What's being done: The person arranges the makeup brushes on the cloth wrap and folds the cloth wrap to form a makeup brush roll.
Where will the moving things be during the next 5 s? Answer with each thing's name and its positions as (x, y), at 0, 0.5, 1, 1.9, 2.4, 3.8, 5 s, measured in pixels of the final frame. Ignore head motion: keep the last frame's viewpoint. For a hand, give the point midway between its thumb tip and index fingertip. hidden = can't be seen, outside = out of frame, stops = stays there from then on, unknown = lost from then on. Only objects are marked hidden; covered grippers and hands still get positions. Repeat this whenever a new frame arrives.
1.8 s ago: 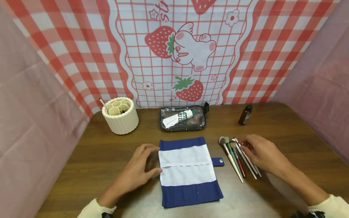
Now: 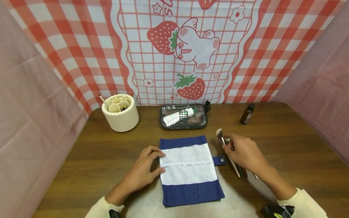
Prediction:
large cream-handled makeup brush: (228, 152) (223, 139) (209, 133) (181, 136) (173, 139) (169, 167) (169, 167)
right hand: (223, 141) (219, 132) (209, 122) (183, 121) (176, 125) (170, 155) (225, 145)

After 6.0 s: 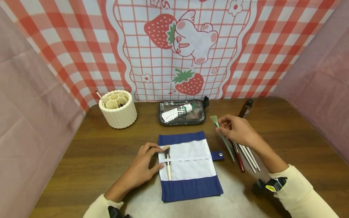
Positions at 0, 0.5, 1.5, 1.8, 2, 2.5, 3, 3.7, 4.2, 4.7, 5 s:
green makeup brush: (224, 138) (210, 127) (183, 132) (181, 136) (181, 136) (179, 143) (178, 152) (179, 161) stops
right hand: (217, 127) (208, 116) (184, 120) (181, 124) (181, 126) (178, 131) (176, 136) (176, 146) (202, 133) (232, 140) (232, 145)

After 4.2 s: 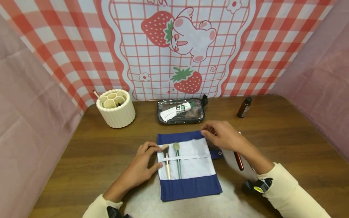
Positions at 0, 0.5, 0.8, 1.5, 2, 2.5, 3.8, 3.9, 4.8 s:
red-handled makeup brush: (237, 154) (237, 154) (236, 153) (235, 139) (227, 130) (211, 124) (187, 141) (186, 144) (187, 162)
right hand: (201, 132) (232, 138) (231, 143) (232, 132) (224, 122) (211, 117) (187, 128) (186, 131) (187, 148)

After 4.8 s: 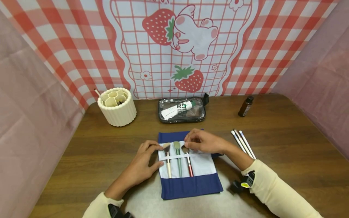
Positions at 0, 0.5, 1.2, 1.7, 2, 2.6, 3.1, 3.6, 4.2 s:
slim lavender-white makeup brush: (242, 148) (242, 148) (242, 148) (243, 151) (241, 151) (233, 140) (224, 133) (210, 127) (198, 130)
right hand: (188, 147) (197, 133) (234, 133) (232, 136) (230, 136) (225, 128) (219, 119) (209, 114) (199, 118)

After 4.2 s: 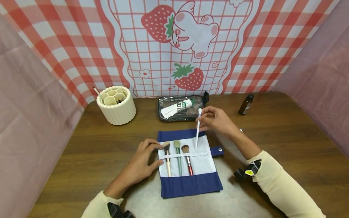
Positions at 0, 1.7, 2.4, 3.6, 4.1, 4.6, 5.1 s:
slim lavender-white makeup brush: (198, 129) (195, 158) stops
slim cream makeup brush: (250, 150) (250, 150) (250, 150) (237, 139) (228, 133) (211, 124) (200, 129)
right hand: (199, 117) (196, 141) (236, 127) (230, 127) (224, 120) (210, 112) (200, 114)

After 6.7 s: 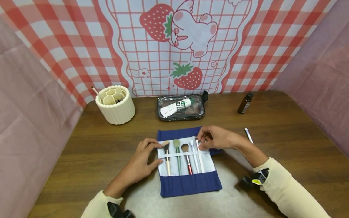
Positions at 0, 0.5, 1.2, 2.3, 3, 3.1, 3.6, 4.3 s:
slim lavender-white makeup brush: (251, 139) (251, 139) (256, 146) (227, 116) (205, 126) (205, 129) (205, 144) (205, 153)
right hand: (199, 144) (225, 123) (246, 135) (224, 104) (204, 114) (203, 117) (201, 129) (201, 141)

